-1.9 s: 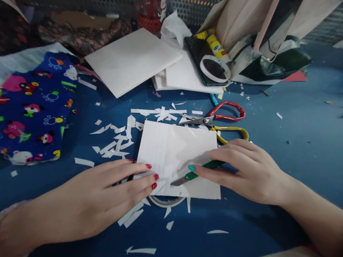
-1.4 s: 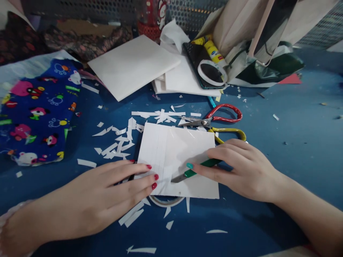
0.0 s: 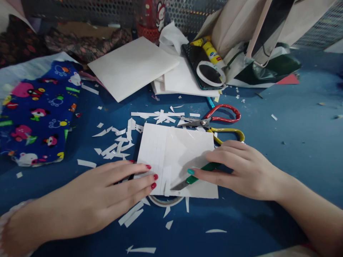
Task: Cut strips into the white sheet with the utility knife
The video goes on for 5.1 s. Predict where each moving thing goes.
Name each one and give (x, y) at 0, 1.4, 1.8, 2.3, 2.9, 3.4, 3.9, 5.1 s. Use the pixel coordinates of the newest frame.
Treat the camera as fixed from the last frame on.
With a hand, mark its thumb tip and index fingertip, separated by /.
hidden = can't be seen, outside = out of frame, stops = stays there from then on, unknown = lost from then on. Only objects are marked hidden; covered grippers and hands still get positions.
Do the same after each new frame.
white paper sheet: (177, 161) (175, 159) (175, 158) (175, 158) (177, 160) (174, 159) (176, 159) (167, 154)
green utility knife: (199, 173) (199, 166) (199, 167) (198, 167) (204, 147) (204, 149) (199, 162) (199, 162)
left hand: (128, 190)/(153, 190) (136, 194)/(156, 195) (140, 195)/(160, 189) (140, 195)/(159, 190) (136, 196)/(155, 190) (133, 207)/(151, 203) (137, 184)/(151, 175) (135, 195)/(155, 190)
right hand: (205, 170)/(192, 170) (203, 164)/(192, 163) (202, 167)/(192, 165) (205, 164)/(191, 163) (213, 151)/(196, 144) (214, 149)/(196, 146) (218, 157)/(198, 158) (218, 165)/(194, 161)

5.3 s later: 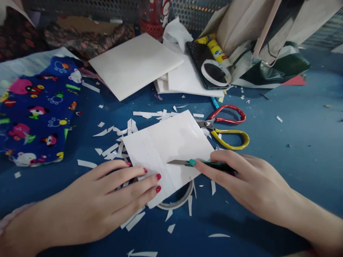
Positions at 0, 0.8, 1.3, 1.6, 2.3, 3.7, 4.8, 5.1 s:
green utility knife: (203, 164) (203, 164) (203, 164) (203, 164) (204, 167) (209, 174) stops
right hand: (225, 169)/(198, 163) (222, 168)/(201, 163) (222, 169)/(200, 164) (222, 169)/(200, 164) (223, 170)/(198, 166) (225, 177)/(200, 177) (227, 178)/(203, 178) (224, 179)/(202, 179)

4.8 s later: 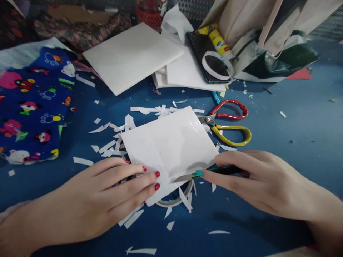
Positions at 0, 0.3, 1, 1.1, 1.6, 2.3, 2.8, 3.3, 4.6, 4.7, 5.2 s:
white paper sheet: (168, 153) (168, 153) (168, 152) (168, 152) (168, 152) (168, 152) (168, 152) (168, 152) (169, 153) (169, 156) (171, 164)
green utility knife: (208, 171) (207, 173) (208, 174) (208, 175) (207, 170) (208, 172) (209, 174) (210, 176) (210, 197) (216, 254) (216, 254)
left hand: (133, 195)/(157, 189) (135, 196)/(158, 189) (134, 196)/(157, 190) (134, 196)/(156, 190) (133, 195)/(157, 191) (134, 194)/(157, 190) (135, 193)/(159, 189) (134, 192)/(157, 189) (140, 199)/(154, 191) (138, 203)/(154, 194) (138, 222)/(155, 203)
right hand: (228, 175)/(203, 175) (225, 176)/(202, 176) (226, 176)/(202, 176) (226, 177)/(202, 177) (228, 172)/(205, 174) (225, 175)/(205, 175) (225, 177)/(204, 177) (225, 178)/(206, 179) (218, 182)/(206, 180) (209, 185)/(201, 185) (187, 207)/(184, 207)

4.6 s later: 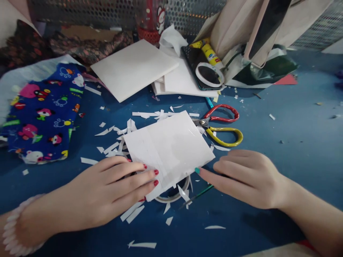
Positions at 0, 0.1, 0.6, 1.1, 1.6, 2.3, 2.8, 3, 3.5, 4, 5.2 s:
white paper sheet: (167, 153) (168, 155) (169, 162) (167, 162) (165, 161) stops
green utility knife: (204, 191) (208, 240) (208, 240) (208, 240) (205, 199) (208, 183) (203, 189) stops
left hand: (141, 193)/(154, 188) (140, 197)/(154, 191) (140, 213)/(155, 198) (138, 211)/(153, 196) (135, 211)/(150, 197) (137, 209)/(151, 199) (133, 209)/(150, 199) (132, 207)/(152, 199) (132, 211)/(151, 198) (131, 209)/(152, 198) (133, 207)/(153, 197)
right hand: (211, 178)/(201, 176) (203, 181)/(196, 181) (184, 200)/(180, 201) (188, 204)/(194, 201) (210, 185)/(202, 185) (212, 177)/(205, 175) (207, 184)/(198, 184) (207, 186)/(197, 183) (206, 191)/(195, 184) stops

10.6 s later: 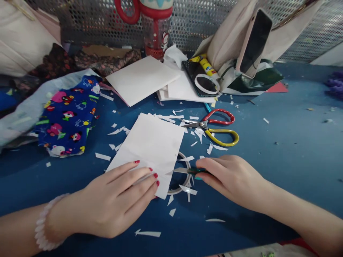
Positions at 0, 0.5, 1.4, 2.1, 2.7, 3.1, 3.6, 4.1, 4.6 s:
green utility knife: (199, 171) (196, 171) (197, 177) (197, 178) (200, 175) (196, 172) stops
left hand: (144, 198)/(155, 189) (145, 188)/(155, 185) (152, 187)/(156, 183) (147, 190)/(156, 186) (147, 193)/(157, 186) (160, 188)/(160, 182) (160, 187)/(162, 180) stops
right hand: (200, 170)/(199, 170) (197, 171)/(197, 173) (200, 177)/(197, 180) (201, 178)/(196, 180) (203, 176)/(203, 179) (197, 174)/(198, 176) (196, 175)/(199, 178) (198, 174)/(201, 181) (199, 173)/(198, 177)

